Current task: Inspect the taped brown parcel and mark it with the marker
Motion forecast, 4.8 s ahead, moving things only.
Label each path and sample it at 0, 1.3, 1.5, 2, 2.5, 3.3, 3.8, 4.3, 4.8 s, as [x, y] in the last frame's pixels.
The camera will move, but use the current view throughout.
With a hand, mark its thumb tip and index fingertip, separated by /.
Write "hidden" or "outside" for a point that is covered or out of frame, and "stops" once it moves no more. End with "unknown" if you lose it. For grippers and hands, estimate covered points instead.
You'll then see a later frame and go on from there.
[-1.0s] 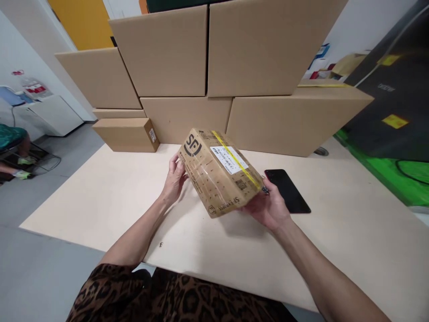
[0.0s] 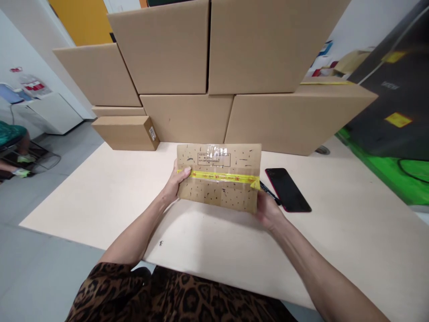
brown parcel with yellow tape: [219, 176] [212, 166] [208, 166] [217, 163] [222, 162] [228, 170] [233, 175] [241, 177] [248, 163]
left hand: [191, 168]/[191, 157] [177, 161]/[186, 148] [164, 152]/[180, 146] [169, 156]/[189, 158] [192, 164]/[184, 175] [195, 164]/[188, 180] [203, 172]/[204, 185] [194, 166]/[201, 167] [206, 192]/[210, 166]
right hand: [247, 178]/[239, 184] [241, 185]/[235, 185] [242, 187]/[232, 184] [261, 185]/[250, 172] [264, 190]/[259, 167] [248, 205]/[271, 177] [245, 215]/[263, 197] [261, 205]/[293, 172] [273, 188]/[294, 157]

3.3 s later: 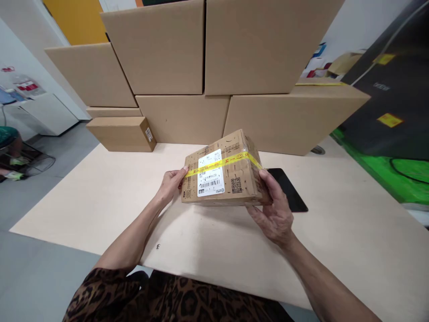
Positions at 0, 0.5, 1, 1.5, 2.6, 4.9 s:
brown parcel with yellow tape: [225, 171] [230, 176] [238, 178] [245, 164] [224, 176] [227, 172]
left hand: [191, 166]/[185, 182] [199, 174]/[201, 187] [190, 168]/[199, 168] [203, 194]/[207, 167] [194, 176]/[198, 165] [197, 186]/[180, 150]
right hand: [245, 206]/[267, 178] [242, 216]/[260, 199] [258, 206]/[289, 173] [270, 189]/[289, 157] [266, 193]/[271, 168] [267, 182]/[261, 172]

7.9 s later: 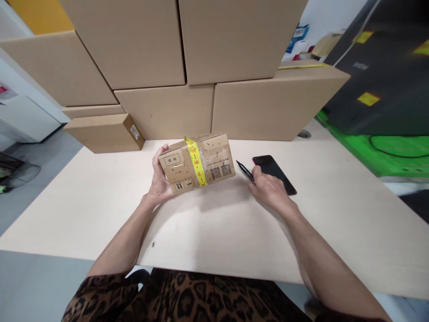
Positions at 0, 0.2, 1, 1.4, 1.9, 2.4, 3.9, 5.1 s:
black marker: [247, 173] [254, 164] [296, 194] [267, 215] [255, 185] [243, 195] [232, 200] [232, 200]
smartphone with red case: [275, 173] [275, 173] [275, 173] [275, 173] [275, 173] [275, 173] [270, 173] [227, 177]
right hand: [253, 181]/[252, 174] [250, 172]/[246, 159] [286, 161]/[282, 160] [237, 169]/[240, 171] [249, 172]/[243, 172] [249, 188]/[235, 186] [273, 166]/[275, 162] [238, 168]/[243, 164]

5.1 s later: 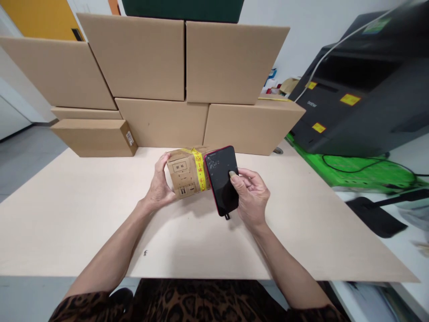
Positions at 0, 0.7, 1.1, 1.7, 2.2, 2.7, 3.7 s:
brown parcel with yellow tape: [193, 172] [195, 172] [198, 172] [198, 173] [199, 173] [208, 180] [203, 181]
smartphone with red case: [224, 181] [229, 176] [254, 177] [251, 180] [249, 177] [255, 181] [255, 181]
left hand: [189, 192]/[168, 156] [190, 192]/[168, 157] [189, 192]/[169, 157] [190, 194]/[168, 157] [190, 195]/[169, 157] [191, 203]/[175, 160] [179, 174]/[186, 170]
right hand: [231, 174]/[234, 172] [237, 168]/[240, 167] [259, 168]/[265, 171] [251, 177]/[257, 177] [251, 179]/[259, 178] [214, 201]/[229, 158] [218, 205]/[214, 210]

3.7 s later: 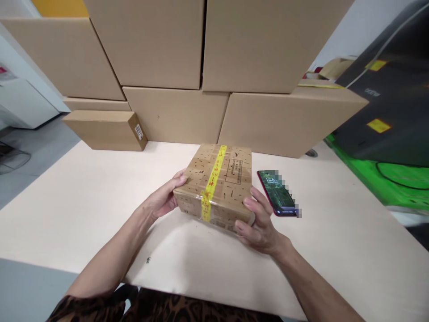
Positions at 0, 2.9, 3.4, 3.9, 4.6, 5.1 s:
brown parcel with yellow tape: [216, 186] [219, 179] [226, 165] [243, 187] [229, 208] [218, 226]
left hand: [188, 177]/[196, 171] [197, 206]/[203, 209] unknown
right hand: [231, 214]/[226, 224] [266, 189]/[246, 183] [249, 199]/[249, 172] [258, 192]/[256, 177] [251, 202]/[250, 174] [247, 212]/[243, 175]

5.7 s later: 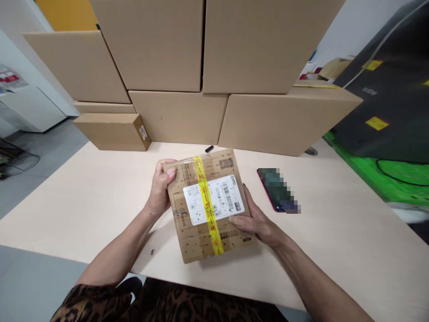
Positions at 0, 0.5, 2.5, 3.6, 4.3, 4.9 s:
brown parcel with yellow tape: [210, 205] [219, 179] [229, 179] [215, 179] [221, 198] [219, 183]
left hand: [174, 167]/[171, 166] [178, 170]/[173, 168] [184, 191]/[194, 166] [180, 162]/[189, 165] [161, 159]/[184, 152] [177, 172]/[188, 156]
right hand: [233, 220]/[227, 179] [245, 188]/[242, 180] [242, 213]/[251, 171] [245, 203]/[259, 172] [237, 232]/[279, 177] [248, 207]/[260, 162]

